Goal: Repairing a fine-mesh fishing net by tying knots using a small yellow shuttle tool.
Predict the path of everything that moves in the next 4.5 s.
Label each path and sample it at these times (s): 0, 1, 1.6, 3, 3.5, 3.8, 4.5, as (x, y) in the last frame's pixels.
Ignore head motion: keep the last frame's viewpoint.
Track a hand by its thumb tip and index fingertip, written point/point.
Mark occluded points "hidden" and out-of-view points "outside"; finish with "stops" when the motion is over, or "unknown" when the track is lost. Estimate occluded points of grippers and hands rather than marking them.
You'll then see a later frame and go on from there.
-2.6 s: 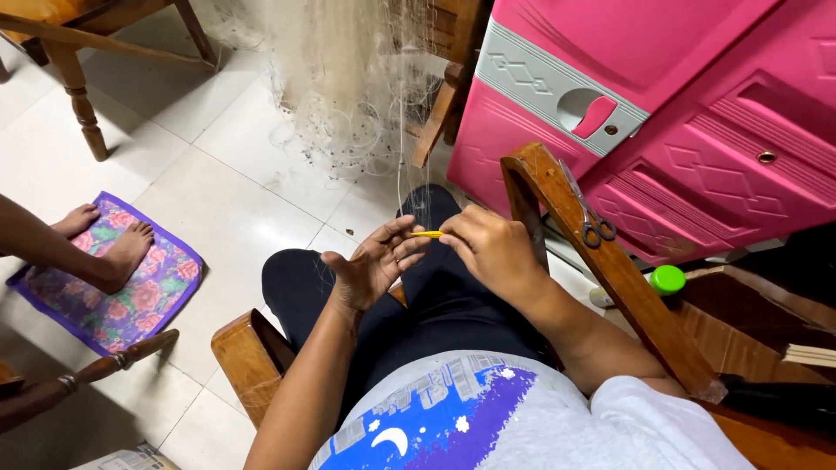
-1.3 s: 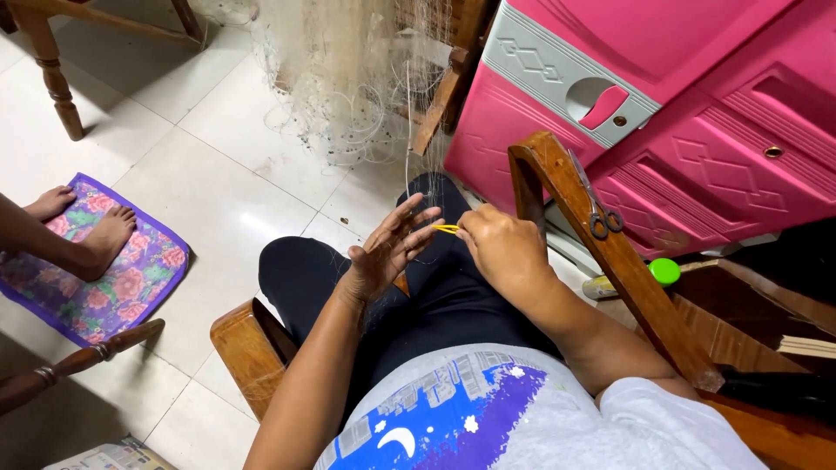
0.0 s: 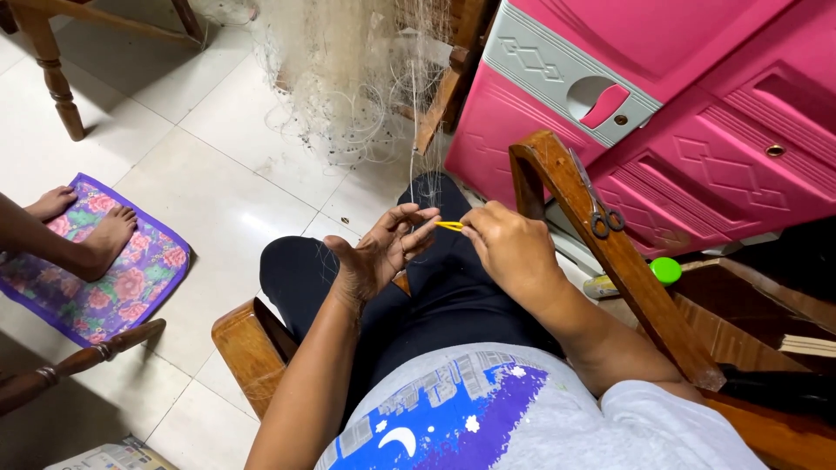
yellow netting shuttle: (452, 226) (433, 231) (393, 197) (432, 278) (424, 270) (417, 248) (411, 214)
translucent fine-mesh fishing net: (342, 72) (343, 78) (347, 79) (357, 78) (354, 78) (356, 78) (361, 76)
left hand: (318, 248)/(419, 207) (332, 255)/(416, 202) (315, 247)/(405, 201) (332, 251)/(382, 232) stops
right hand: (464, 230)/(467, 227) (444, 235)/(446, 228) (394, 202)/(402, 197) (411, 257)/(410, 253) (406, 243)/(407, 235) (400, 228)/(402, 215) (414, 232)/(420, 215)

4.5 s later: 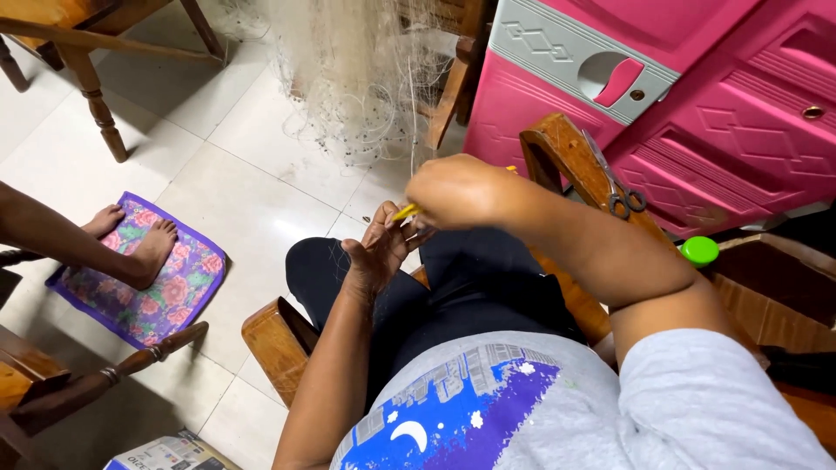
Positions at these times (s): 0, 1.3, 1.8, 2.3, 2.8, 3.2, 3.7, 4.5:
yellow netting shuttle: (415, 208) (430, 197) (480, 179) (491, 197) (494, 210) (489, 212) (483, 212) (450, 269)
translucent fine-mesh fishing net: (355, 76) (359, 80) (359, 78) (358, 79) (358, 75) (357, 68) (339, 65) (339, 66)
left hand: (332, 249)/(389, 225) (312, 244)/(396, 196) (309, 245)/(397, 202) (310, 238)/(403, 214) (321, 247)/(420, 231) (289, 234)/(413, 202) (278, 234)/(387, 197) (293, 231)/(384, 188)
right hand: (419, 225)/(425, 208) (433, 210)/(437, 209) (480, 189)/(484, 192) (478, 205)/(481, 214) (473, 221)/(483, 228) (476, 221)/(478, 224) (468, 223)/(468, 224) (448, 276)/(432, 271)

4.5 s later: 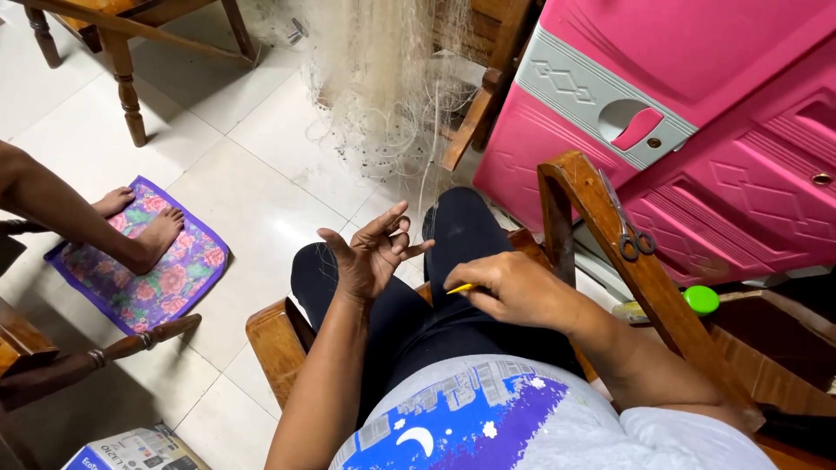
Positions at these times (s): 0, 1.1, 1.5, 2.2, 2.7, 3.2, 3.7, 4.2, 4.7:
yellow netting shuttle: (465, 287) (422, 213) (420, 222) (395, 239) (432, 189) (467, 254) (488, 256) (440, 240) (451, 227)
left hand: (315, 233)/(406, 202) (396, 237)/(405, 209) (398, 239)/(407, 214) (399, 241)/(406, 218) (405, 239)/(415, 219) (404, 238)/(414, 215) (403, 238)/(408, 206) (430, 249)/(428, 217) (407, 223)/(430, 225)
right hand: (462, 294)/(447, 287) (425, 215)/(426, 213) (422, 220)/(424, 215) (398, 235)/(399, 229) (438, 195)/(430, 195) (473, 259)/(473, 261) (489, 260)/(484, 267) (422, 247)/(409, 254) (445, 223)/(439, 213)

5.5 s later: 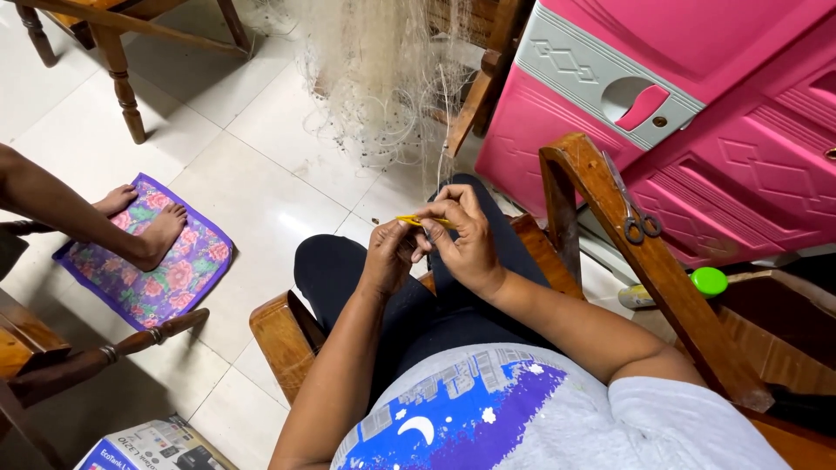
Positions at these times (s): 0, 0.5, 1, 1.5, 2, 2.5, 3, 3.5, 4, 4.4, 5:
yellow netting shuttle: (428, 222) (455, 212) (472, 233) (481, 253) (470, 214) (418, 169) (414, 200) (418, 195) (426, 181) (423, 181) (417, 187)
left hand: (407, 219)/(428, 215) (417, 221)/(431, 220) (414, 220)/(433, 214) (406, 216)/(432, 209) (350, 255)/(432, 208) (373, 279)/(438, 218) (387, 285)/(435, 225) (410, 261)/(396, 203) (411, 247)/(401, 225) (377, 243)/(409, 222) (354, 221)/(406, 223)
right hand: (426, 215)/(422, 210) (452, 215)/(452, 211) (465, 244)/(470, 239) (475, 268)/(473, 262) (473, 222)/(449, 194) (403, 221)/(406, 209) (415, 245)/(410, 233) (414, 238)/(415, 234) (420, 227)/(419, 218) (415, 229)/(418, 220) (409, 229)/(413, 223)

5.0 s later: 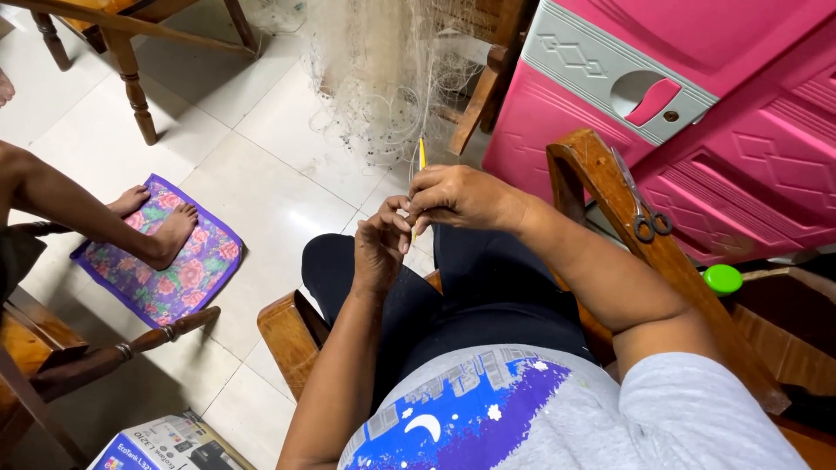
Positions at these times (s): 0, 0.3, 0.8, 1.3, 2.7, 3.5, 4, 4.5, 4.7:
yellow netting shuttle: (419, 187) (420, 188) (405, 198) (361, 236) (414, 208) (332, 259) (301, 261) (308, 260) (299, 268)
translucent fine-mesh fishing net: (383, 78) (382, 80) (380, 80) (374, 74) (370, 86) (368, 95) (359, 98) stops
left hand: (358, 221)/(409, 223) (357, 213)/(404, 207) (347, 208)/(387, 182) (315, 225)/(347, 195) (294, 225)/(320, 188) (291, 282)/(297, 254) (280, 286)/(264, 263) (270, 285)/(241, 270) (279, 284)/(245, 271)
right hand: (412, 229)/(416, 223) (412, 229)/(417, 222) (396, 221)/(394, 207) (359, 237)/(357, 233) (395, 236)/(402, 228) (315, 275)/(305, 285) (279, 280)/(262, 289) (288, 277)/(264, 284) (276, 291)/(249, 297)

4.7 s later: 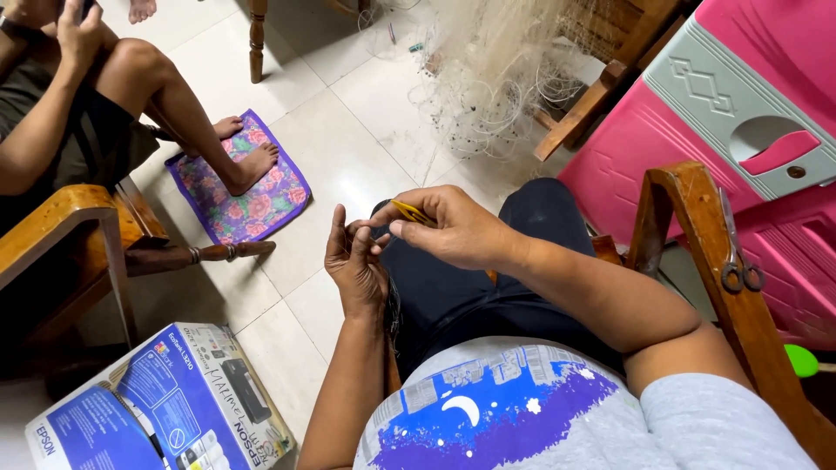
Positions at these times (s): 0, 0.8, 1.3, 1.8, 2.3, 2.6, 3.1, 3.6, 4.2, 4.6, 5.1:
yellow netting shuttle: (413, 211) (448, 216) (434, 223) (436, 223) (430, 230) (421, 235) (498, 255) (436, 298) (450, 304) (443, 304) (463, 285)
left hand: (364, 230)/(337, 209) (386, 227)/(365, 205) (395, 238)/(382, 214) (391, 237)/(377, 210) (402, 239)/(391, 214) (410, 236)/(397, 206) (392, 227)/(372, 202) (389, 238)/(370, 207) (377, 244)/(367, 214) (383, 247)/(371, 213) (368, 245)/(362, 213)
right hand: (388, 226)/(363, 225) (415, 217)/(410, 202) (413, 225)/(415, 221) (420, 227)/(418, 215) (413, 236)/(411, 223) (403, 246)/(398, 221) (503, 249)/(495, 248) (428, 296)/(407, 281) (437, 294)/(415, 287) (425, 303)/(412, 295) (435, 284)/(417, 282)

